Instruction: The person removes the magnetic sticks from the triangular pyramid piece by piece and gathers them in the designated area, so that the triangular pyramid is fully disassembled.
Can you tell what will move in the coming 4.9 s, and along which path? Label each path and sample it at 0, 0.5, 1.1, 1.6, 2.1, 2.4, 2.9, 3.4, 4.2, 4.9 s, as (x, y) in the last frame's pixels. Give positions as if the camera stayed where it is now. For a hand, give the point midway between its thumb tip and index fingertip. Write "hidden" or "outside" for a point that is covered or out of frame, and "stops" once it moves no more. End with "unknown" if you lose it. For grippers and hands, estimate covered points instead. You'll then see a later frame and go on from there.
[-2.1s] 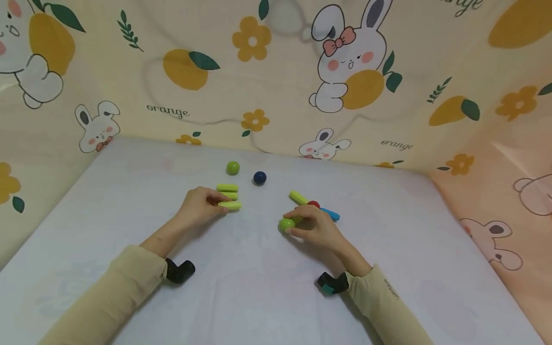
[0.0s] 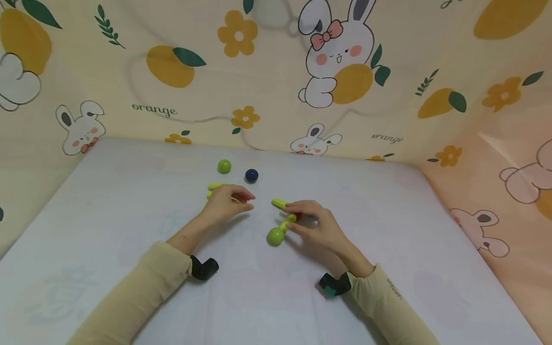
lime green magnetic stick: (280, 204) (283, 203) (279, 204) (279, 207) (262, 211) (250, 209) (223, 208) (216, 209) (218, 207) (213, 207)
lime green magnetic stick: (287, 223) (288, 222) (287, 223) (287, 223) (287, 223) (287, 223) (286, 223) (286, 222) (285, 221) (278, 217)
green magnetic ball: (275, 237) (275, 236) (279, 241) (278, 240) (279, 239) (279, 240) (278, 239) (278, 239) (273, 235) (260, 220)
left hand: (258, 202) (274, 199) (281, 204) (281, 208) (265, 210) (253, 209) (224, 207) (218, 208) (220, 201) (259, 210)
right hand: (291, 219) (301, 207) (297, 207) (297, 208) (297, 208) (297, 209) (297, 208) (297, 208) (297, 208) (291, 210)

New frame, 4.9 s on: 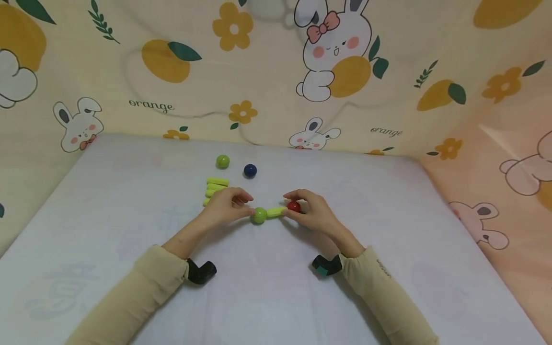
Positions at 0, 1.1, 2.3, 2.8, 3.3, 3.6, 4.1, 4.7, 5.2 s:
lime green magnetic stick: (276, 212) (283, 205) (282, 207) (283, 207) (283, 207) (282, 208) (275, 211) (263, 215) (263, 215)
green magnetic ball: (259, 216) (259, 216) (254, 187) (254, 184) stops
red magnetic ball: (293, 206) (298, 204) (300, 204) (301, 205) (301, 206) (300, 207) (293, 209) (280, 213) (280, 213)
blue magnetic stick: hidden hidden hidden (313, 224) (314, 226) (314, 226) (308, 228) (295, 232) (294, 231)
left hand: (258, 206) (270, 217) (261, 185) (262, 182) (260, 182) (257, 184) (261, 195) (268, 215) (267, 215)
right hand: (290, 205) (286, 205) (298, 205) (300, 206) (301, 206) (300, 207) (292, 209) (280, 213) (280, 212)

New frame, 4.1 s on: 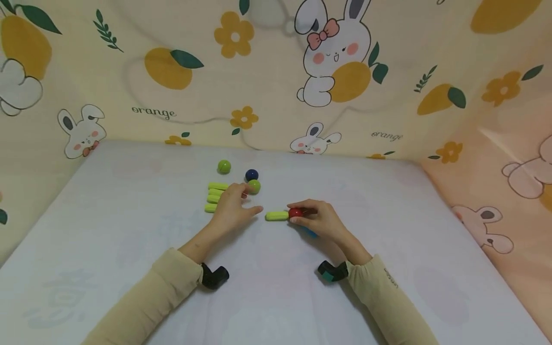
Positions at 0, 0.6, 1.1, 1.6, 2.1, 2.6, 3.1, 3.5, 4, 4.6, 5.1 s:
lime green magnetic stick: (277, 216) (264, 220) (264, 219) (261, 224) (247, 220) (222, 214) (217, 218) stops
red magnetic ball: (295, 214) (282, 218) stops
blue magnetic stick: (310, 232) (297, 236) (296, 236) (297, 236) (297, 236) (296, 235) (296, 235) (296, 235) (297, 231) (298, 227) (296, 226)
left hand: (262, 200) (269, 219) (269, 220) (265, 224) (250, 221) (227, 215) (219, 216) (215, 212) (225, 206) (246, 209) (264, 214)
right hand: (294, 214) (282, 217) (282, 216) (282, 217) (282, 217) (281, 217) (282, 217) (282, 218) (281, 217) (299, 224) (297, 226)

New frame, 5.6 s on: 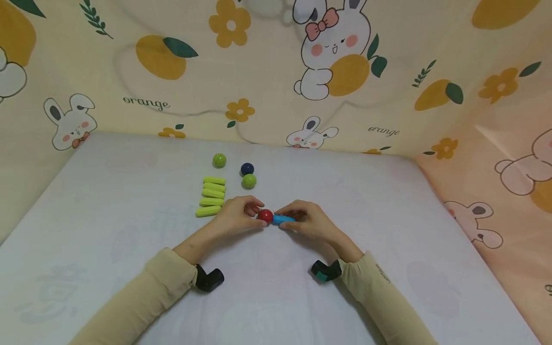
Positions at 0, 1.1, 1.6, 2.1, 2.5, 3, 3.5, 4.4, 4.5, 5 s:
red magnetic ball: (265, 217) (257, 215) (269, 189) (275, 179) stops
blue magnetic stick: (284, 220) (288, 221) (289, 221) (289, 221) (289, 221) (289, 221) (289, 222) (271, 217) stops
left hand: (269, 215) (266, 215) (274, 189) (281, 179) (284, 177) (283, 179) (282, 177) (258, 210) (257, 211) (263, 213)
right hand: (284, 220) (290, 221) (290, 222) (291, 222) (291, 222) (290, 223) (290, 223) (274, 218) (272, 218) (279, 217)

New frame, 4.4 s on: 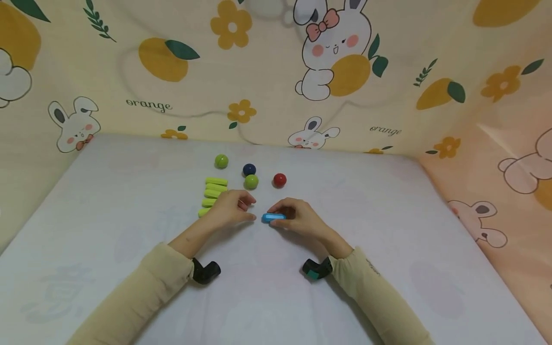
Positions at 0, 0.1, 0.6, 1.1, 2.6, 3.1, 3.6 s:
blue magnetic stick: (273, 218) (273, 218) (272, 216) (272, 217) (234, 216) (214, 219) (211, 216)
left hand: (260, 210) (259, 211) (265, 214) (275, 216) (237, 218) (218, 220) (213, 216)
right hand: (276, 218) (274, 218) (281, 217) (301, 217) stops

